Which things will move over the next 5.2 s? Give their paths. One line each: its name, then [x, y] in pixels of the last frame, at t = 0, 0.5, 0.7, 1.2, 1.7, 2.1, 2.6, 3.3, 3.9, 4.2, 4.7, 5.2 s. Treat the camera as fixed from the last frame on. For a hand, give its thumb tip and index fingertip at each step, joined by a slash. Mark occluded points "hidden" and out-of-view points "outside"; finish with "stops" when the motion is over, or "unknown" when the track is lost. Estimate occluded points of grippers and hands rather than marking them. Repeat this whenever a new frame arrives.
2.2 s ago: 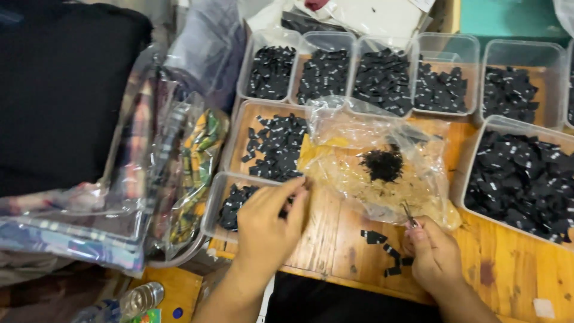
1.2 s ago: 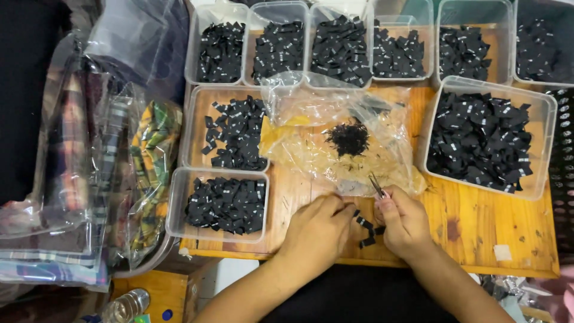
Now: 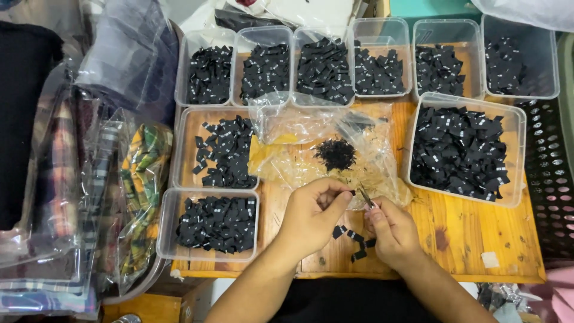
left hand: [348, 195]/[354, 194] [346, 191]/[350, 187] [348, 193]/[350, 188] [349, 194]/[352, 191] [350, 194]/[353, 193] [350, 194]/[354, 192] [351, 198]/[354, 197] [352, 199]/[354, 200] [350, 196]/[353, 194] [341, 192]/[349, 185] [345, 192]/[345, 187] [344, 195]/[341, 187]

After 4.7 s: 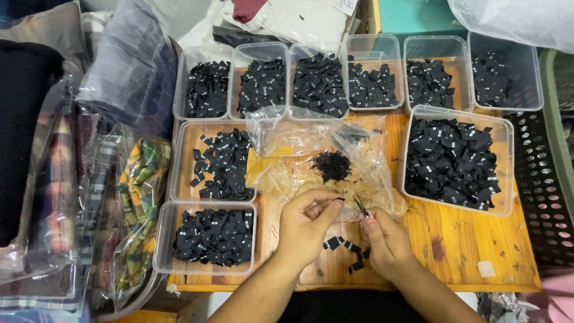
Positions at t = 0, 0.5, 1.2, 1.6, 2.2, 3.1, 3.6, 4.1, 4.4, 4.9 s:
left hand: [341, 204]/[341, 199] [340, 207]/[337, 199] [338, 209]/[334, 200] [339, 207]/[341, 197] [339, 206]/[342, 196] [345, 210]/[347, 206] [345, 209]/[347, 206] [347, 210]/[348, 206] [347, 210]/[349, 207] [349, 213]/[350, 211]

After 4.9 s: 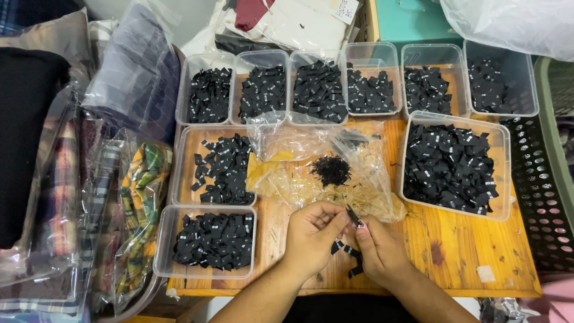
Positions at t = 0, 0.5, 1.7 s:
left hand: [348, 217]/[349, 216] [345, 216]/[348, 216] [274, 232]/[284, 227]
right hand: [360, 231]/[354, 232] [359, 229]/[358, 239] [371, 223]/[363, 237]

